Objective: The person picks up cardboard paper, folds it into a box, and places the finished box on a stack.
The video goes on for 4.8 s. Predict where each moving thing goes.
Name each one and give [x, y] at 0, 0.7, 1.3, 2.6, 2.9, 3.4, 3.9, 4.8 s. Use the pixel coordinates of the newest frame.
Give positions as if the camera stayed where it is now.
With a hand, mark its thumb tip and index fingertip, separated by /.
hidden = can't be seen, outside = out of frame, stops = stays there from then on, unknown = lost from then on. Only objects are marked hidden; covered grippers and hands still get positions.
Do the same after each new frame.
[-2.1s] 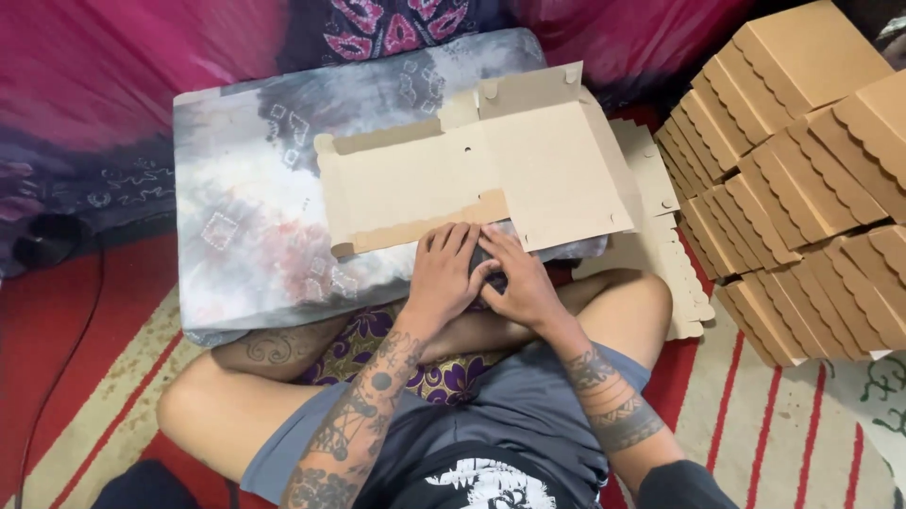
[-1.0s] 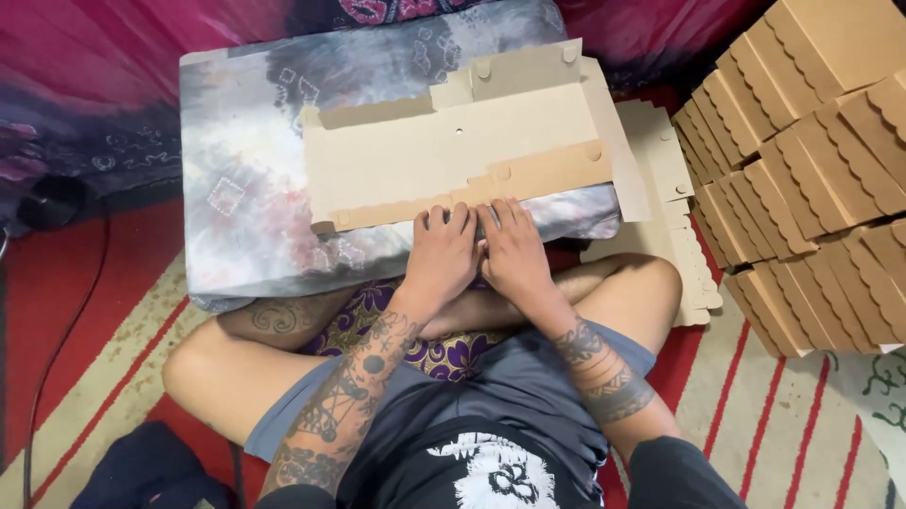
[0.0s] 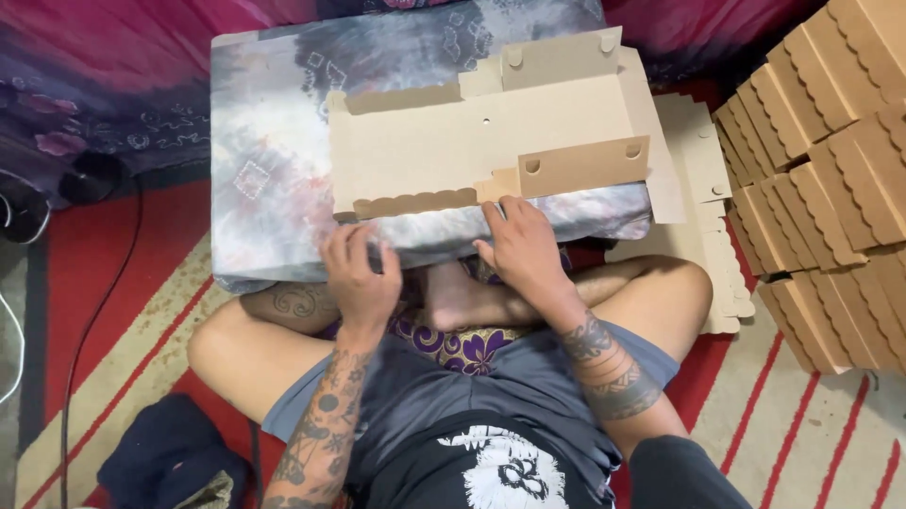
flat die-cut cardboard box blank: [494, 139] [493, 139] [493, 134] [468, 144] stops
left hand: [383, 243]/[375, 227] [373, 236]/[359, 220] [476, 236]/[473, 201] [527, 236]/[515, 199] [530, 240]/[513, 196] [530, 236]/[517, 203] [535, 247]/[523, 205] [545, 239]/[536, 214]
right hand: [479, 246]/[487, 207] [467, 262]/[467, 203] [478, 249]/[485, 201] [522, 239]/[517, 207] [524, 246]/[519, 203] [525, 240]/[523, 205] [541, 246]/[544, 205] [545, 240]/[545, 208]

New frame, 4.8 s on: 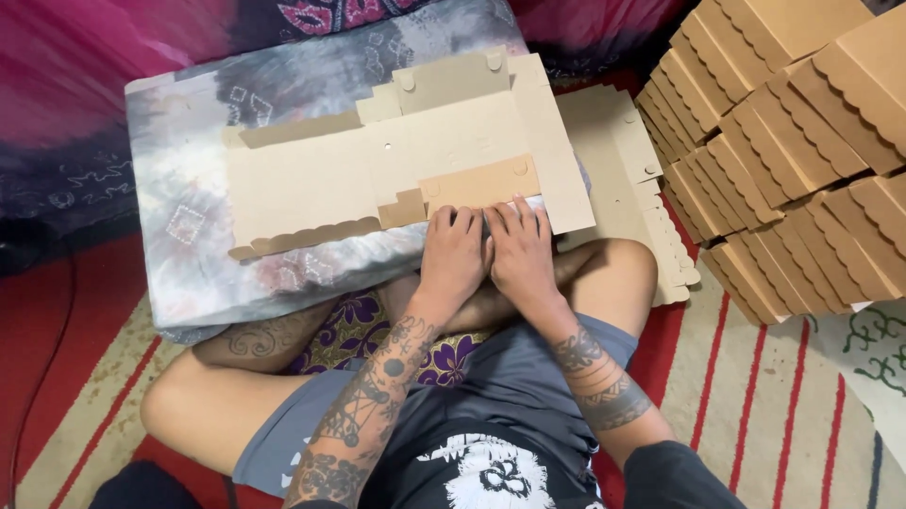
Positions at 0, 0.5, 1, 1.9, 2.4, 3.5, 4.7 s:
flat die-cut cardboard box blank: [396, 163] [397, 162] [390, 166] [372, 169] [370, 170] [327, 180] [259, 210]
left hand: [491, 240]/[479, 218] [494, 241]/[477, 214] [480, 241]/[469, 213] [510, 232]/[499, 210] [506, 236]/[505, 207] [478, 268]/[471, 219] [438, 272]/[414, 228]
right hand: [492, 241]/[486, 210] [498, 248]/[489, 210] [502, 244]/[501, 208] [559, 245]/[561, 194] [562, 209]/[570, 192] [500, 216]/[499, 218] [441, 252]/[426, 234]

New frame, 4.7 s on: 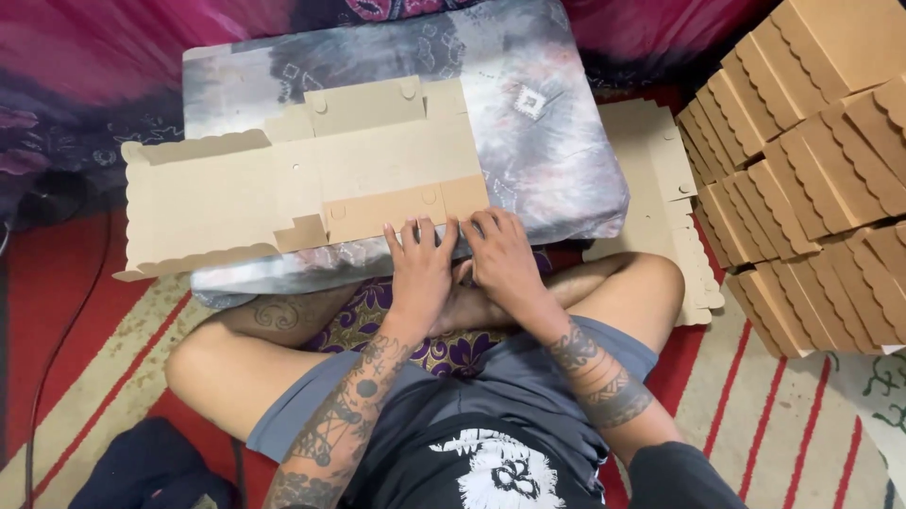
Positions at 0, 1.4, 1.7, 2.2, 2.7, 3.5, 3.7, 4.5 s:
flat die-cut cardboard box blank: [304, 184] [303, 182] [300, 183] [309, 186] [486, 80] [438, 76] [440, 76] [434, 83]
left hand: [468, 266]/[452, 219] [476, 277]/[453, 221] [480, 277]/[453, 223] [467, 289]/[441, 233] [454, 257]/[432, 213] [422, 222]/[425, 196] [387, 221]/[356, 193] [457, 259]/[415, 190]
right hand: [475, 245]/[462, 227] [472, 216]/[492, 182] [465, 212]/[486, 184] [475, 190]/[466, 160] [452, 219]/[459, 208] [464, 219]/[475, 187] [464, 220]/[474, 188] [457, 248]/[475, 195]

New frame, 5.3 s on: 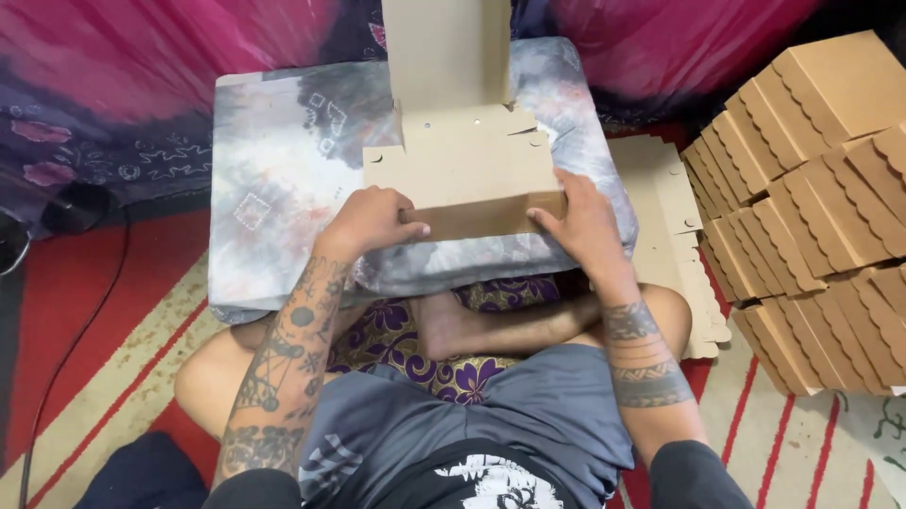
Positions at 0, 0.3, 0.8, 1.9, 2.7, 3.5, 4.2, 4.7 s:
left hand: [426, 234]/[411, 226] [423, 232]/[418, 198] [441, 182]/[446, 164] [428, 171]/[413, 159] [470, 197]/[472, 189] [463, 249]/[452, 210] stops
right hand: [534, 214]/[553, 170] [461, 259]/[469, 236] [477, 209]/[473, 206] [464, 174]/[468, 170] [493, 169]/[484, 167] [512, 199]/[506, 193] [496, 245]/[500, 220] [493, 248]/[497, 211]

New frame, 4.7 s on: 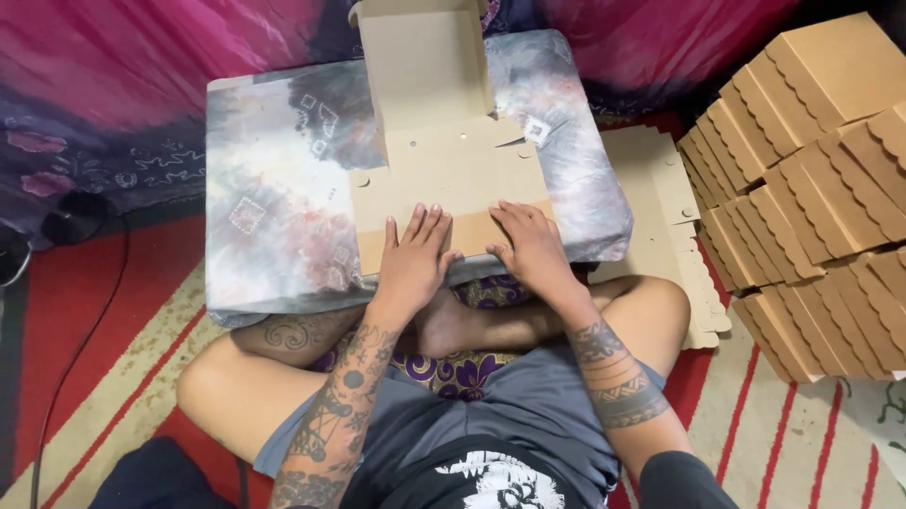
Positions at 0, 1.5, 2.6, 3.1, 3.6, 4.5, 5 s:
flat die-cut cardboard box blank: [440, 140] [442, 149] [442, 149] [442, 156] [447, 159] [470, 165] [537, 160]
left hand: [460, 253]/[447, 217] [498, 270]/[476, 218] [456, 250]/[439, 213] [450, 265]/[435, 227] [448, 259]/[438, 233] [465, 267]/[435, 230] [429, 257]/[409, 231]
right hand: [487, 247]/[490, 211] [515, 231]/[514, 210] [486, 225]/[499, 201] [510, 217]/[523, 187] [537, 210]/[555, 193] [547, 213]/[530, 220] [477, 242]/[500, 229]

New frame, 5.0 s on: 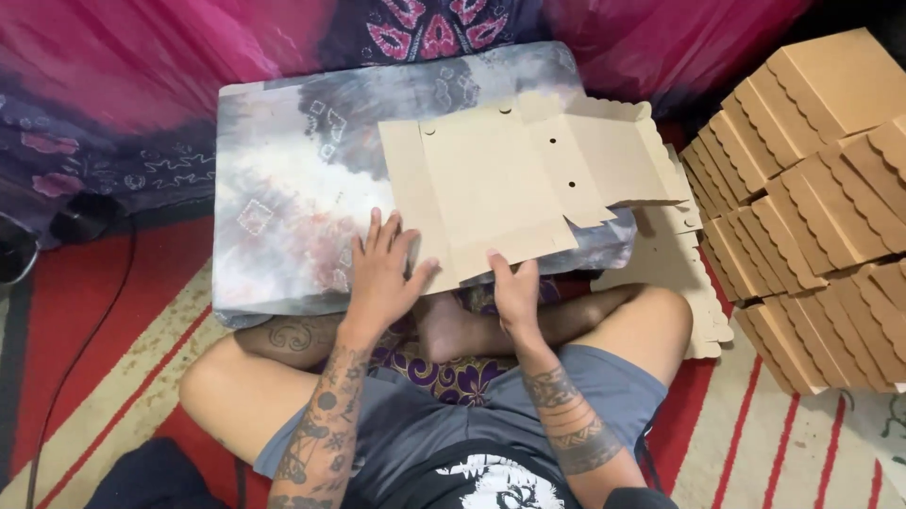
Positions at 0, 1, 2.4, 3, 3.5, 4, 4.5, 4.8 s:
flat die-cut cardboard box blank: [545, 170] [543, 165] [544, 167] [544, 169] [538, 173] [529, 176] [514, 193] [515, 192]
left hand: [437, 263]/[417, 237] [430, 223]/[394, 183] [446, 253]/[444, 233] [460, 257]/[470, 215] [455, 266]/[452, 242] [494, 266]/[475, 238] [476, 290]/[473, 239] [503, 298]/[478, 241]
right hand: [484, 249]/[507, 237] [462, 247]/[471, 218] [452, 247]/[447, 219] [465, 261]/[473, 231] [474, 261]/[487, 229] [488, 263]/[498, 226] [510, 253]/[548, 209] [492, 269]/[500, 231]

